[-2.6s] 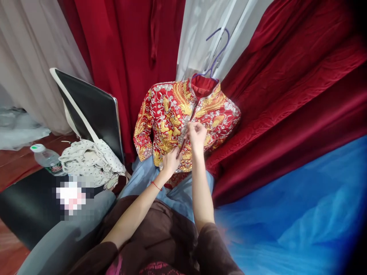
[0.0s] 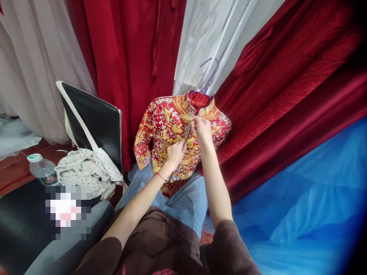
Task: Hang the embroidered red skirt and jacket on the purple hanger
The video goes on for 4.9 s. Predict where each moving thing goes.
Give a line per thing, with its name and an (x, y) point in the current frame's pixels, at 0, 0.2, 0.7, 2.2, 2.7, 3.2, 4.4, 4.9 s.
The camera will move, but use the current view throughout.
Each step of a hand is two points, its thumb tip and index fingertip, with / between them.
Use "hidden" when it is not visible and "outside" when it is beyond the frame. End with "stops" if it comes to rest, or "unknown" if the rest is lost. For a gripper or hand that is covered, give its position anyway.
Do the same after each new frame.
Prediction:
left hand: (186, 143)/(183, 143) (184, 143)/(181, 143) (186, 110)/(181, 93) (172, 100)/(162, 101) (171, 100)/(162, 103) (173, 101)/(164, 105) stops
right hand: (193, 115)/(191, 121) (189, 120)/(189, 129) (213, 121)/(222, 115) (215, 112)/(218, 121) (215, 115)/(217, 119) (189, 120)/(190, 117) (190, 116)/(190, 123) (185, 128)/(184, 133)

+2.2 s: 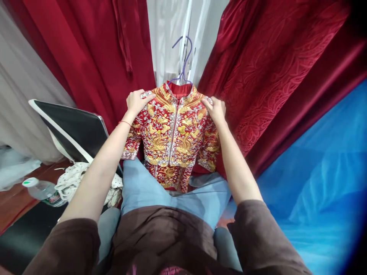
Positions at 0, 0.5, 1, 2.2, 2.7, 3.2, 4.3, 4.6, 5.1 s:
left hand: (154, 94)/(145, 98) (154, 95)/(145, 100) (155, 96)/(148, 102) (155, 97)/(147, 103) (155, 96)/(148, 103) (156, 118)/(147, 109) (164, 167)/(163, 172) (166, 168)/(165, 172) (170, 163)/(170, 166)
right hand: (202, 98)/(207, 106) (203, 100)/(206, 105) (177, 112)/(178, 108) (177, 107)/(177, 115) (175, 121)/(174, 127) (172, 156)/(171, 161) (166, 174)/(167, 177) (168, 162)/(168, 165) (173, 161)/(171, 164)

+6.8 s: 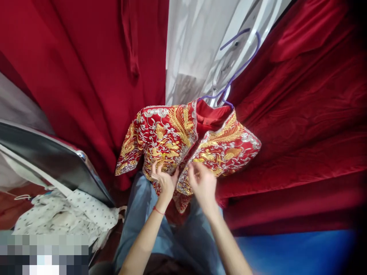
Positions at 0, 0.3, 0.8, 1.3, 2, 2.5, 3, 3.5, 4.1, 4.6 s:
embroidered red and gold jacket: (186, 145) (188, 145) (207, 155) (222, 165) (246, 217) outside outside hidden (171, 255) (201, 228)
embroidered red skirt: (181, 200) (181, 200) (181, 200) (181, 200) (188, 163) (219, 205) (205, 206) (192, 164) (194, 242) (194, 242)
left hand: (174, 167)/(160, 164) (155, 147)/(146, 139) (123, 94)/(128, 93) (172, 116)/(161, 125) (169, 110)/(166, 110) outside/(258, 238) outside unknown
right hand: (189, 168)/(187, 169) (217, 115)/(229, 109) (223, 115)/(224, 121) (229, 126)/(229, 132) unknown

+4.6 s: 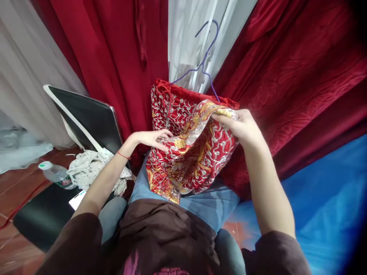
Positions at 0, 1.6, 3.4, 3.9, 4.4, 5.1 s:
embroidered red and gold jacket: (186, 157) (190, 151) (73, 120) (103, 122) (99, 122) (99, 122)
embroidered red skirt: (181, 118) (181, 118) (181, 118) (181, 118) (184, 140) (188, 143)
left hand: (169, 148)/(174, 138) (192, 82)/(193, 90) outside/(7, 116) (114, 97)/(117, 99) (163, 83)/(163, 77) (173, 94)/(168, 101)
right hand: (210, 117)/(213, 120) (213, 105)/(210, 98) (118, 122)/(93, 108) (118, 133)/(103, 128) (159, 124)/(160, 123) (169, 113)/(168, 122)

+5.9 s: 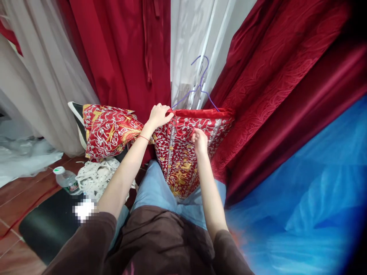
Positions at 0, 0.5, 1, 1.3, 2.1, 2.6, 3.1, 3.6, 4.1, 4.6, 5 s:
left hand: (172, 113)/(169, 114) (170, 123)/(169, 113) (173, 118)/(169, 114) (170, 124)/(170, 113) (171, 122)/(170, 113) (177, 112)/(169, 115) (178, 112)/(169, 115) (178, 111)/(170, 115) (172, 105)/(167, 112) unknown
right hand: (196, 128)/(193, 131) (176, 125)/(175, 119) (174, 130)/(174, 121) (173, 129)/(174, 128) (186, 126)/(185, 129) (174, 121)/(174, 125) (174, 128)/(176, 136) (173, 131)/(174, 138) (174, 127)/(173, 132) (174, 131)/(175, 139) (174, 125)/(174, 132)

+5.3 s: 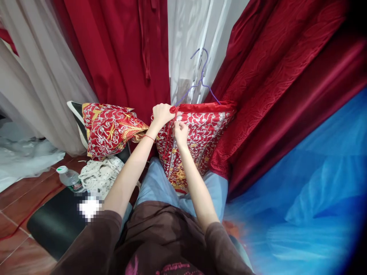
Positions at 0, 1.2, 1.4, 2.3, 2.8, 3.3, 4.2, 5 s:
embroidered red skirt: (189, 147) (187, 148) (186, 148) (187, 147) (188, 147) (188, 151) (186, 159) (186, 166)
left hand: (181, 110)/(171, 112) (171, 112)/(169, 111) (162, 109)/(164, 105) (147, 106)/(150, 109) (150, 106)/(152, 109) unknown
right hand: (174, 119)/(174, 127) (196, 114)/(199, 107) (205, 120)/(208, 115) (231, 112)/(227, 113) (236, 114)/(232, 111) (235, 117)/(232, 119) (219, 153)/(228, 158) (203, 151)/(212, 155)

